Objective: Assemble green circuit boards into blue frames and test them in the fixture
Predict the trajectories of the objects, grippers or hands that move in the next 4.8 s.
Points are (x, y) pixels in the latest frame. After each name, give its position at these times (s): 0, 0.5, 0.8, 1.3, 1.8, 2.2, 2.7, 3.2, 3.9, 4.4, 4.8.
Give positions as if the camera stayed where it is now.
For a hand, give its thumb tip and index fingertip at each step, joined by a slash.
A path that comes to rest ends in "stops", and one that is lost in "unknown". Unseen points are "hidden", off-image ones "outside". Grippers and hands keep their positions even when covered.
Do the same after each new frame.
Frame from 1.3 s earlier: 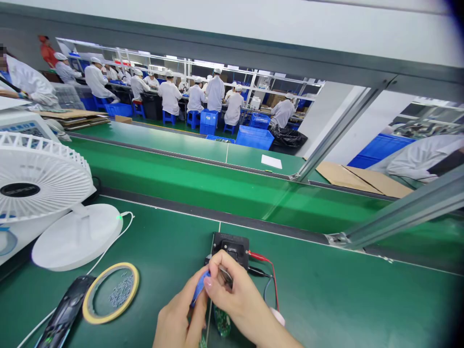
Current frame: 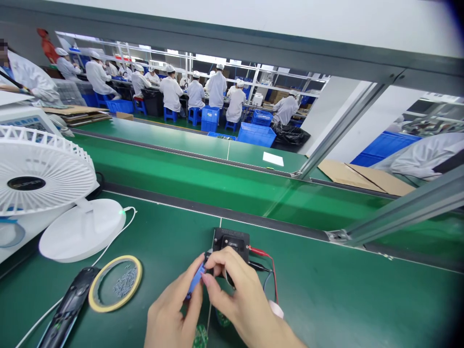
blue display frame with white backing: (196, 279) (199, 278) (193, 275) (188, 274) (187, 274) (193, 281) (194, 283) (197, 283) (198, 288) (193, 283) (199, 274)
green circuit board: (228, 274) (227, 276) (232, 274) (231, 281) (231, 287) hidden hidden hidden hidden hidden hidden
left hand: (197, 281)/(203, 259) (193, 282)/(204, 258) (198, 276)/(197, 257) (194, 273)/(193, 254) (195, 272)/(192, 254) (199, 279)/(195, 277) (198, 282)/(199, 269) (200, 282)/(199, 269) (204, 282)/(205, 282) (196, 281)/(197, 271) (196, 283)/(201, 262)
right hand: (209, 276)/(207, 275) (205, 284)/(208, 280) (206, 271)/(204, 269) (205, 273)/(193, 270) (203, 276)/(193, 280) (209, 273)/(206, 280) (211, 272)/(208, 282) (215, 273)/(209, 282) (218, 274)/(211, 285) (211, 275)/(208, 274) (207, 274)/(205, 265)

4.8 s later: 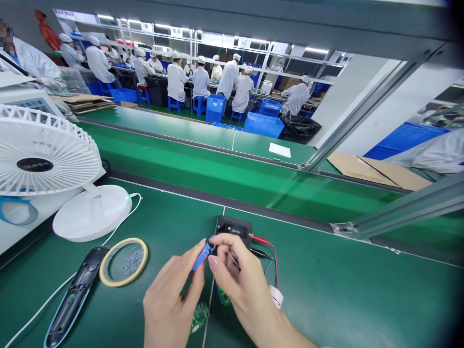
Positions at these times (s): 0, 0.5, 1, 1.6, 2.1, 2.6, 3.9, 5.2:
blue display frame with white backing: (202, 256) (208, 259) (210, 262) (208, 263) (205, 263) (198, 260) (203, 263) (153, 267)
left hand: (199, 264)/(204, 245) (204, 268)/(213, 249) (205, 270)/(215, 251) (205, 270)/(213, 251) (203, 269)/(210, 250) (200, 264)/(204, 251) (205, 260)/(208, 252) (154, 276)/(155, 260)
right hand: (210, 257)/(208, 248) (215, 263)/(214, 255) (212, 265)/(212, 253) (213, 257)/(214, 256) (207, 262)/(215, 258) (215, 257)/(215, 263) (217, 248)/(215, 236) (235, 227)/(231, 214)

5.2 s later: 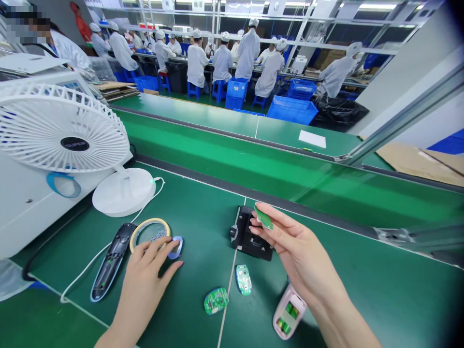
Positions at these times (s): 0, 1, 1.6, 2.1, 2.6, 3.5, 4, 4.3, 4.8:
blue display frame with white backing: (175, 247) (188, 235) (229, 258) (230, 256) (232, 258) (229, 247) (217, 245) (213, 241) (234, 260)
green circuit board: (263, 218) (264, 224) (250, 236) (262, 239) (262, 250) (257, 231) (253, 238) (246, 245) (258, 245)
left hand: (177, 256)/(177, 241) (182, 231)/(186, 218) (241, 271)/(223, 249) (237, 265)/(228, 245) (234, 253)/(226, 228) (223, 247)/(223, 224) (208, 235)/(214, 224) (202, 236)/(205, 224) (223, 247)/(229, 251)
right hand: (265, 221)/(259, 206) (263, 226)/(252, 215) (242, 238)/(243, 237) (242, 239)/(244, 237) (235, 249)/(236, 245) (248, 230)/(237, 218) (240, 234)/(235, 230) (226, 246)/(226, 241) (237, 241)/(235, 248)

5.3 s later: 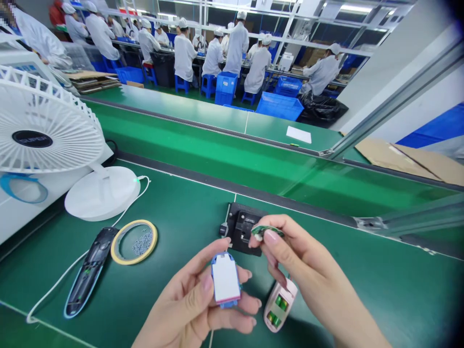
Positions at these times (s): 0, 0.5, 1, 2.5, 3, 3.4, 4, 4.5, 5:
blue display frame with white backing: (225, 279) (205, 255) (205, 248) (194, 272) (197, 275) (209, 252) (211, 272) (227, 269) (235, 244)
green circuit board: (267, 231) (246, 228) (241, 237) (199, 268) (205, 275) (211, 262) (207, 270) (224, 263) (235, 236)
left hand: (221, 272)/(229, 245) (198, 243)/(208, 227) (194, 244)/(206, 225) (194, 263)/(207, 248) (190, 274)/(203, 246) (209, 277)/(200, 238) (223, 282)/(212, 242) (224, 284)/(217, 263) (221, 255)/(218, 239)
right hand: (264, 229)/(254, 234) (247, 237)/(234, 218) (241, 239)/(235, 236) (224, 301)/(198, 298) (216, 316)/(210, 270) (218, 275)/(215, 254) (214, 290)/(206, 280) (221, 280)/(223, 272) (238, 235)/(235, 230)

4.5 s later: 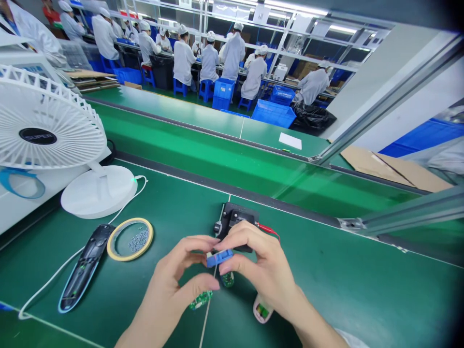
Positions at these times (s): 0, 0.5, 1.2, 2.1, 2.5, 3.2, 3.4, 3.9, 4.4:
blue display frame with white backing: (220, 258) (228, 239) (264, 224) hidden hidden (247, 225) stops
green circuit board: (218, 253) (228, 232) hidden hidden hidden hidden hidden hidden hidden
left hand: (217, 270)/(211, 254) (215, 249)/(213, 236) (231, 219)/(229, 201) (231, 218)/(228, 201) (232, 216)/(227, 200) (238, 233)/(231, 198) (236, 234)/(230, 198) (236, 235)/(230, 198) (237, 221)/(232, 197)
right hand: (215, 267)/(217, 260) (230, 229)/(228, 226) (264, 213)/(257, 215) (240, 231)/(238, 238) (339, 120)/(346, 115) (249, 214)/(246, 215) (246, 218)/(242, 219) (247, 220)/(244, 216) (254, 226)/(264, 202)

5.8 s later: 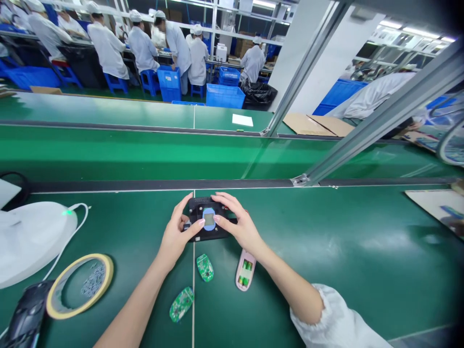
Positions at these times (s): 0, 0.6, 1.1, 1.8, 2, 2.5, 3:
blue display frame with white backing: (209, 219) (208, 224) (193, 252) (171, 285) (171, 285) (176, 282) (178, 280)
green circuit board: hidden hidden (192, 246) (171, 282) (171, 282) (173, 283) (176, 280)
green circuit board in blue frame: (181, 304) (181, 304) (144, 290) (148, 274) (147, 273) (165, 256) (165, 256)
green circuit board in blue frame: (205, 268) (205, 268) (205, 268) (205, 268) (215, 220) (209, 221) (208, 219)
left hand: (203, 218)/(190, 196) (183, 311)/(179, 286) (141, 295)/(146, 282) (157, 277)/(149, 268) (154, 279)/(147, 270) (174, 291)/(176, 272) (176, 288)/(175, 272)
right hand: (215, 217)/(214, 197) (210, 227)/(202, 214) (197, 258)/(187, 244) (209, 278)/(191, 264) (207, 236)/(209, 226) (203, 234)/(204, 223) (203, 229)/(209, 195)

